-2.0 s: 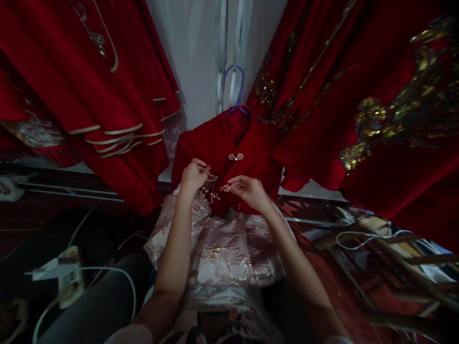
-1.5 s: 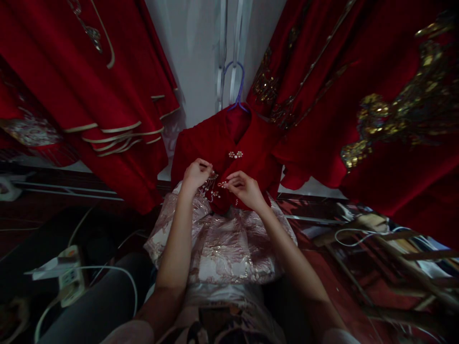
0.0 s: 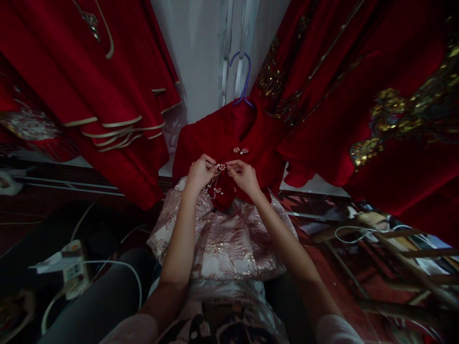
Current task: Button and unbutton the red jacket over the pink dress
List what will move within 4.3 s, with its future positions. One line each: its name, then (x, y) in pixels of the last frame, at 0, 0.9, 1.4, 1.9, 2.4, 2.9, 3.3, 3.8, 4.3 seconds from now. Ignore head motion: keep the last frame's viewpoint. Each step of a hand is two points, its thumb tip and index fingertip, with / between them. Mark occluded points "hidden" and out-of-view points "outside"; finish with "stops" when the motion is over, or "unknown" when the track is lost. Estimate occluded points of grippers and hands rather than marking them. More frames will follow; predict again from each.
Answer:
left hand: (216, 167)/(215, 163) (218, 201)/(224, 199) (215, 197)/(215, 193) (215, 189)/(216, 187) (217, 193)/(214, 191) (216, 193)/(213, 193) (211, 193)/(214, 185) (215, 199)/(218, 192) (220, 197)/(219, 191)
right hand: (228, 167)/(226, 166) (234, 193)/(235, 190) (225, 197)/(228, 192) (224, 194)/(226, 190) (223, 187)/(223, 185) (222, 189)/(220, 187) (228, 188)/(225, 188) (246, 178)/(242, 177) (229, 198)/(228, 193)

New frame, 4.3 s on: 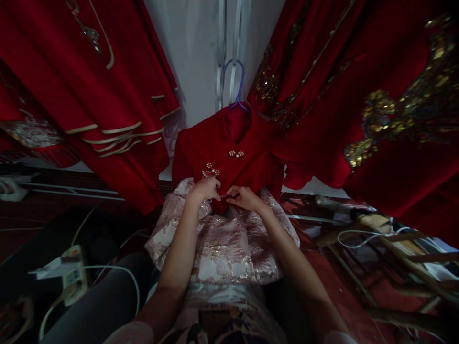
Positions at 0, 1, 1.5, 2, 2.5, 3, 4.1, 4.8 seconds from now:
left hand: (218, 201)/(217, 194) (214, 169)/(215, 169) (215, 167)/(215, 169) (214, 170)/(211, 171) (238, 159)/(238, 154) (240, 155)/(243, 155) (233, 148)/(240, 142) (235, 149)/(241, 146)
right hand: (227, 201)/(226, 196) (232, 200)/(237, 203) (228, 201)/(233, 203) (227, 204)/(233, 206) (246, 210)/(254, 211) (247, 205)/(249, 202) (253, 185)/(251, 185) (260, 185)/(259, 184)

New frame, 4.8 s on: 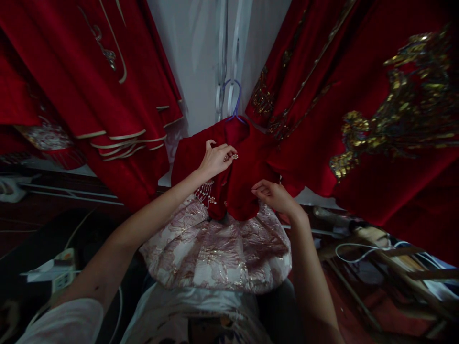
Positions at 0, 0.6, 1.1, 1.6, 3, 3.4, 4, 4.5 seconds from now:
red jacket with beaded clasps: (228, 168) (228, 168) (229, 165) (225, 150) (217, 168) (193, 179) stops
pink brocade dress: (219, 247) (219, 247) (219, 247) (219, 247) (212, 228) (213, 225) (216, 226) (219, 229)
right hand: (254, 191)/(253, 191) (256, 192)/(255, 192) (219, 142)/(233, 146) (259, 140)/(279, 132) (285, 155)/(285, 159) (285, 153)/(284, 167) (279, 147)/(275, 148) (279, 177)/(278, 181)

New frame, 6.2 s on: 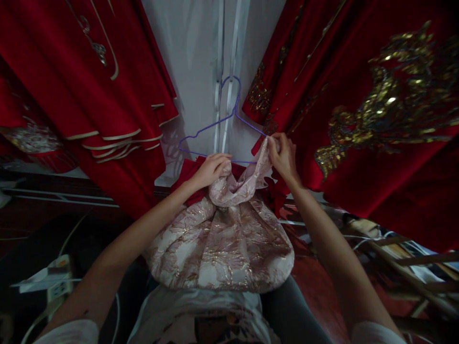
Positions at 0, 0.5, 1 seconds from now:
left hand: (226, 162)/(230, 164) (177, 151)/(179, 150) (169, 157)/(174, 158)

